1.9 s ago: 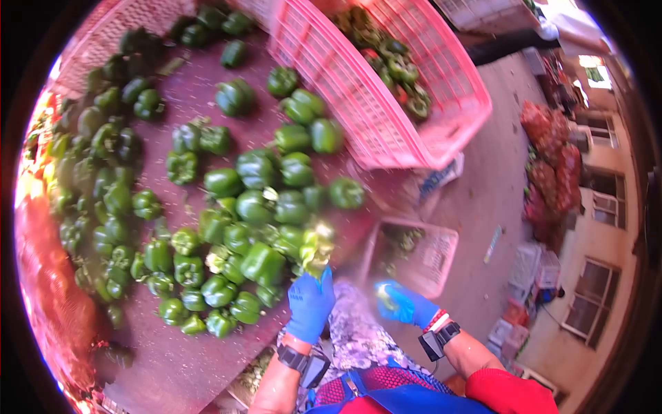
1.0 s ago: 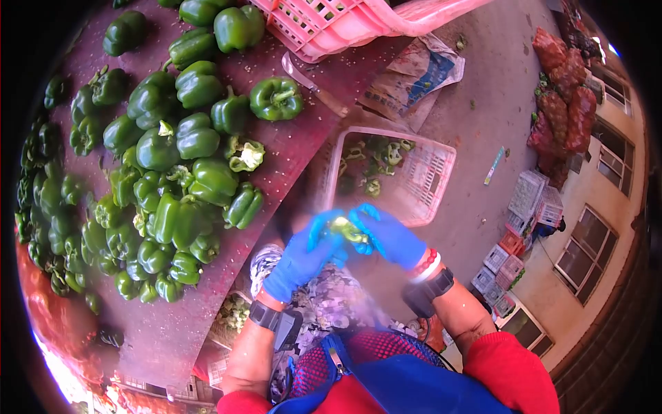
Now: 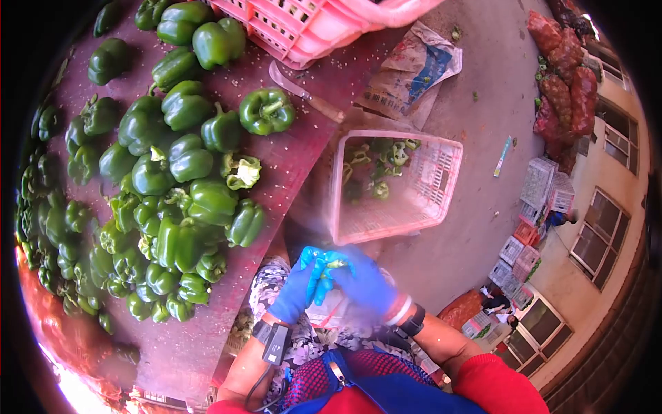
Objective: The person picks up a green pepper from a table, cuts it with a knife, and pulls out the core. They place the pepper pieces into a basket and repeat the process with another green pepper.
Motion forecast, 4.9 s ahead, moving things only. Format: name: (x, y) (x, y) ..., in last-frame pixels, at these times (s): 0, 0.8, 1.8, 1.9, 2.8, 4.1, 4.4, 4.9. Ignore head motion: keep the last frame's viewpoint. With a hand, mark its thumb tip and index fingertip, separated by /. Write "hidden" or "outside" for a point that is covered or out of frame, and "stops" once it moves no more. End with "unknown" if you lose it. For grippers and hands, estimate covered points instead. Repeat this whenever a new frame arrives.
small green pepper core piece: (331, 266) (410, 239) (342, 189) (352, 186) (284, 314) hidden hidden hidden
left hand: (323, 260)/(326, 261) (399, 231)/(391, 220) (349, 190)/(349, 187) (356, 187)/(356, 181) (289, 313)/(289, 304) (267, 248)/(260, 243) (269, 257)/(267, 253) (283, 325)/(277, 322)
right hand: (331, 274)/(333, 260) (407, 247)/(408, 236) (347, 294)/(341, 280) (345, 292)/(336, 275) (349, 286)/(339, 283) (379, 257)/(379, 245) (379, 251)/(378, 237) (371, 307)/(380, 285)

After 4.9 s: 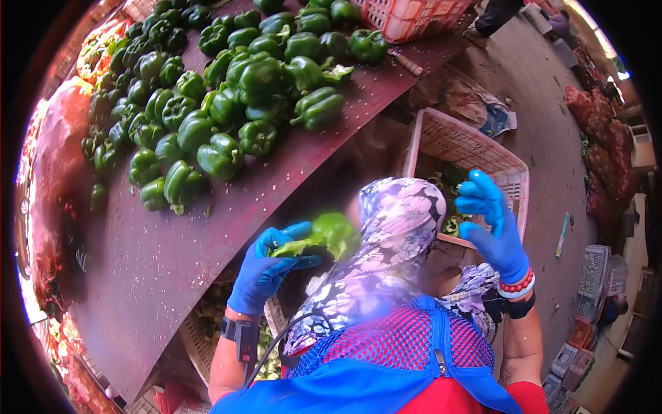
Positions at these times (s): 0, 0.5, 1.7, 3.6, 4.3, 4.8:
large torn green pepper piece: (326, 237) (508, 181) (481, 203) hidden hidden (500, 152)
left hand: (295, 255)/(289, 245) (486, 176)/(496, 160) (477, 197)/(479, 178) unknown
right hand: (461, 231)/(473, 177) (524, 197)/(527, 174) (481, 181)/(473, 181) unknown

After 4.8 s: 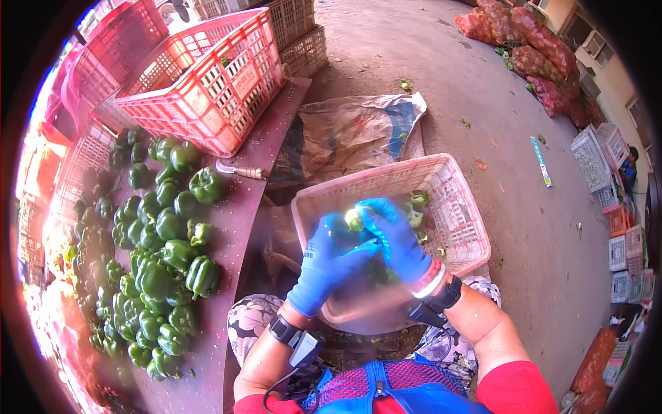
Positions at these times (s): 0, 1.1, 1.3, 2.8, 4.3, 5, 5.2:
broken green pepper with exposed core: (202, 235) (189, 241) hidden (354, 237) (344, 230) (357, 241) (369, 260)
left hand: (366, 241)/(354, 230) (202, 252)/(192, 245) (207, 225)/(203, 218) (332, 226)/(337, 223) (356, 238)/(357, 221) (371, 251)/(360, 240) (367, 265)/(356, 250)
right hand: (364, 215)/(360, 209) (370, 269)/(367, 240) (370, 265)/(366, 237) (365, 218)/(352, 218) (378, 229)/(372, 223) (361, 235)/(356, 235) (360, 243)/(354, 246)

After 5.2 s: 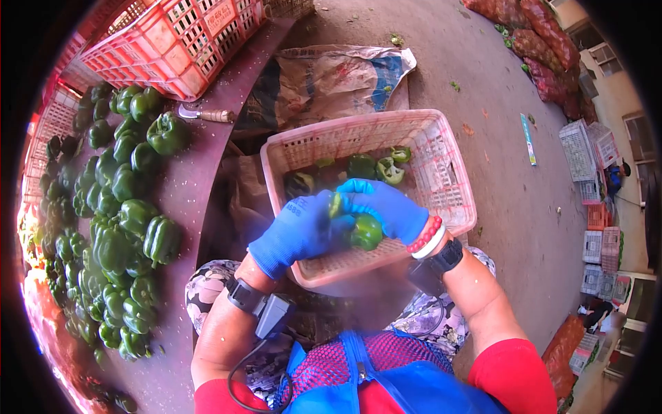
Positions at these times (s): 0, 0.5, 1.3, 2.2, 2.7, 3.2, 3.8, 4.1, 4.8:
curved knife with wooden handle: (204, 114) (204, 114) (204, 114) (220, 116) (304, 215) (234, 277) outside (153, 360) (324, 242)
broken green pepper with exposed core: (354, 219) (375, 218) (339, 208) (238, 220) (253, 222) (202, 282) outside outside (316, 288)
left hand: (349, 225)/(336, 206) (235, 277)/(230, 257) (350, 221)/(343, 191) (248, 227)/(247, 210) (265, 226)/(268, 215) (216, 294)/(224, 285) outside outside/(186, 403) (269, 300)/(296, 277)
right hand: (343, 198)/(334, 201) (365, 187)/(352, 189) (356, 180)/(334, 162) (238, 129)/(235, 119) (313, 219)/(311, 202) (262, 264)/(250, 254) (181, 409)/(174, 405) (184, 381)/(174, 367) (329, 280)/(327, 255)

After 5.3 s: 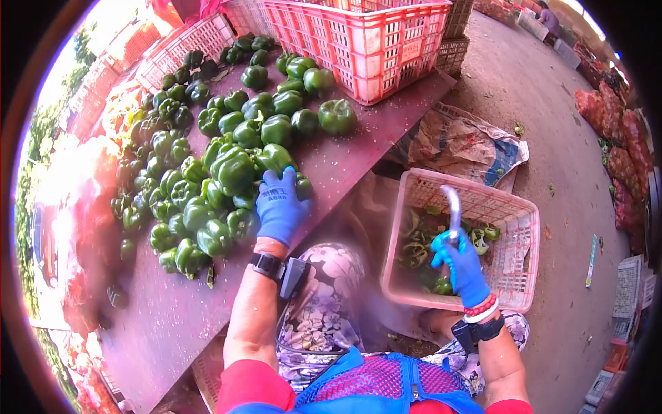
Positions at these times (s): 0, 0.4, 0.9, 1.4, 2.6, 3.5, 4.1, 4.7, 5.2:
curved knife with wooden handle: (455, 223) (436, 220) (466, 211) (445, 225) (502, 213) (489, 207) (457, 212) (447, 203) (503, 202)
ribbed green bell pepper: (296, 186) (349, 190) (420, 208) (419, 195) (448, 219) (448, 222) (434, 223) (436, 225) (473, 221)
left hand: (306, 201)/(287, 171) (369, 210)/(346, 178) (435, 226)/(420, 198) (429, 205)/(418, 178) (432, 221)/(441, 205) (457, 214)/(465, 198) (442, 214)/(447, 219) (439, 213)/(447, 220) (467, 216)/(469, 213)
right hand: (440, 240)/(440, 237) (419, 235)/(406, 228) (446, 229)/(450, 224) (439, 242)/(448, 238) (472, 227)/(461, 212) (462, 228)/(455, 222) (434, 232)/(444, 224) (441, 226)/(449, 221) (484, 210)/(481, 210)

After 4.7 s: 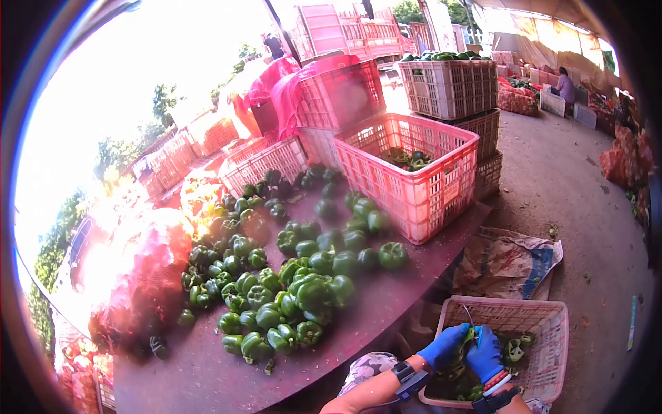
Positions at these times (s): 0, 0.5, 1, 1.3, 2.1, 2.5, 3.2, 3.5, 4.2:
curved knife with wooden handle: (471, 322) (515, 313) (501, 324) (508, 326) (513, 315) (502, 318) (506, 328) (504, 329) (508, 310)
ribbed green bell pepper: (467, 339) (497, 332) (484, 338) (480, 327) (489, 333) (479, 337) hidden hidden hidden
large green bell pepper: (342, 290) (342, 290) (342, 290) (342, 290) (342, 290) (342, 290) (342, 290) (343, 282) (480, 328)
left hand: (469, 330)/(476, 335) (490, 330)/(493, 327) (486, 339)/(487, 343) (477, 325)/(481, 324) (489, 327)/(493, 334) (488, 335)/(484, 336) (354, 323)/(331, 310) (360, 283)/(332, 275) (472, 353)/(472, 313)
right hand: (469, 340)/(475, 335) (505, 322)/(503, 323) (488, 337)/(488, 336) (499, 326)/(502, 325) (497, 323)/(492, 333) (493, 327)/(483, 336) (491, 340)/(494, 346) (492, 340)/(492, 345) (489, 346)/(494, 307)

